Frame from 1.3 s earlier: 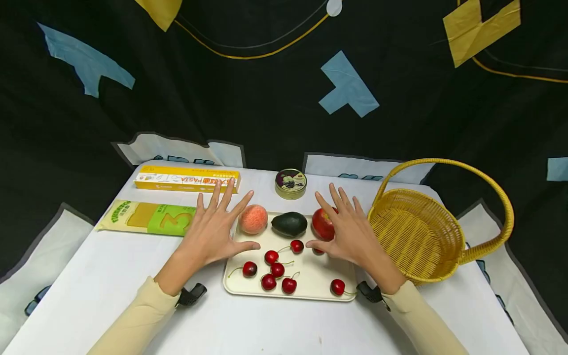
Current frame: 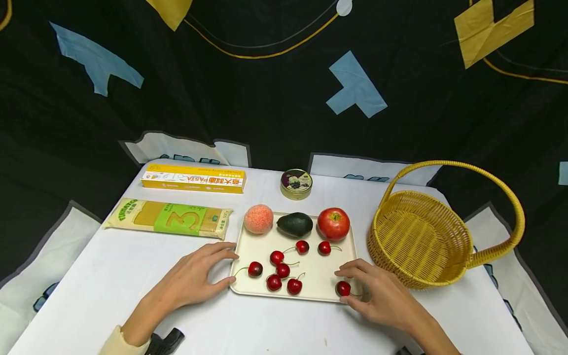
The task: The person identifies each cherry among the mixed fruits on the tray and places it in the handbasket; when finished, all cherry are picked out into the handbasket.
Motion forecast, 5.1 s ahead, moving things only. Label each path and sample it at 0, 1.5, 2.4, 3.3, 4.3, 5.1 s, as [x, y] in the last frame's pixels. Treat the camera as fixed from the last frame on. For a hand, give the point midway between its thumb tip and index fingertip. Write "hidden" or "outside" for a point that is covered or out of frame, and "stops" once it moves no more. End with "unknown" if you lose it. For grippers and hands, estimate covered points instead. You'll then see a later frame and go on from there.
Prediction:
red cherry: [343, 288] [358, 259] [390, 231] [398, 228] stops
right hand: [332, 287] [349, 262] [382, 232] [389, 228] [391, 225] [383, 224]

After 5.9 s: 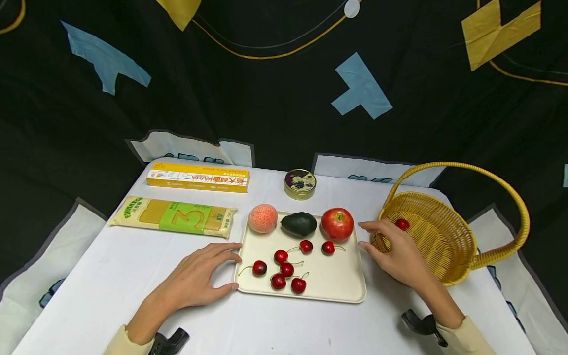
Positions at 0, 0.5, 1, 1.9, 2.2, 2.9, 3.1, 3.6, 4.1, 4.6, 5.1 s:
red cherry: [328, 248] [328, 248] [328, 248] [329, 253] [332, 250] [353, 237] [362, 233] [383, 228] [395, 229] [401, 229] [402, 229]
right hand: [353, 235] [327, 245] [318, 252] [319, 255] [321, 252] [344, 239] [352, 235] [372, 230] [384, 231] [390, 231] [392, 231]

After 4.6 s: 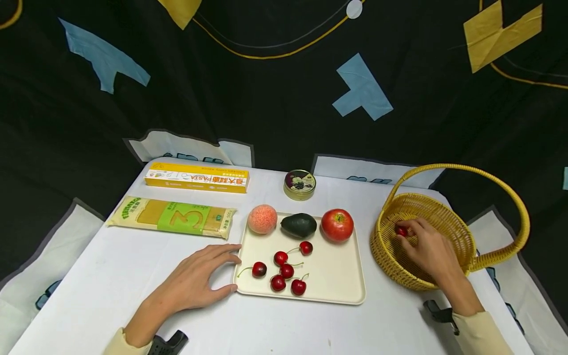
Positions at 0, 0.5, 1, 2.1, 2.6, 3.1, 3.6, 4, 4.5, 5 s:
right hand: [390, 232] [392, 232] [390, 231] [387, 225] [366, 231] [338, 242] [312, 251] [302, 252] [298, 252] [305, 252]

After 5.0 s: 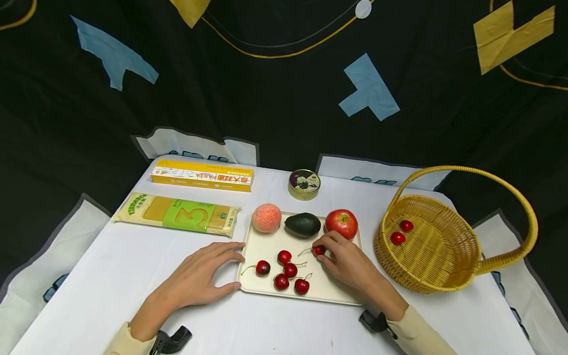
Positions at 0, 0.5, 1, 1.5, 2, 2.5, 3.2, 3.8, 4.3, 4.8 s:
red cherry: [318, 250] [330, 248] [348, 249] [369, 238] [385, 233] [394, 236] [390, 237] hidden hidden [388, 236]
right hand: [309, 252] [321, 251] [338, 251] [360, 240] [377, 235] [384, 236] [381, 239] [379, 230] [351, 244] [323, 261]

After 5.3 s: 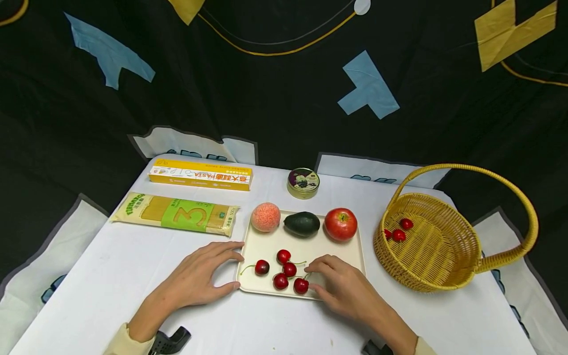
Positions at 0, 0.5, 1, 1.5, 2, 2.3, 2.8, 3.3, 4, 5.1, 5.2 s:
red cherry: [301, 286] [300, 286] [302, 286] [317, 277] [348, 253] [361, 243] [387, 234] [398, 236] stops
right hand: [302, 278] [294, 286] [294, 287] [310, 279] [338, 257] [353, 247] [379, 237] [390, 236] stops

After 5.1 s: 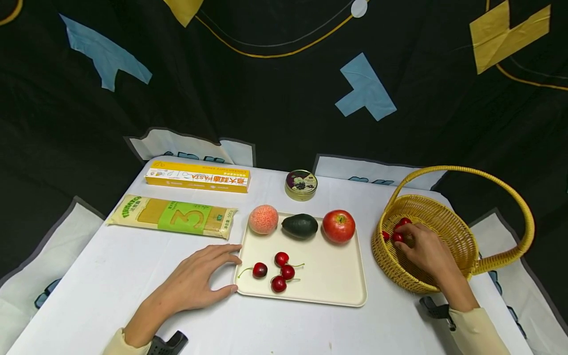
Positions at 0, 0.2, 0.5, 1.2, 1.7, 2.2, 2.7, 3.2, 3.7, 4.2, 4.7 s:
red cherry: [281, 259] [281, 259] [281, 259] [281, 259] [281, 259] [281, 259] [281, 259] [281, 258] [283, 254] [294, 249] [325, 238]
right hand: [387, 238] [387, 237] [389, 233] [364, 236] [328, 250] [296, 263] [278, 256] [270, 256] [272, 254] [283, 249] [314, 240]

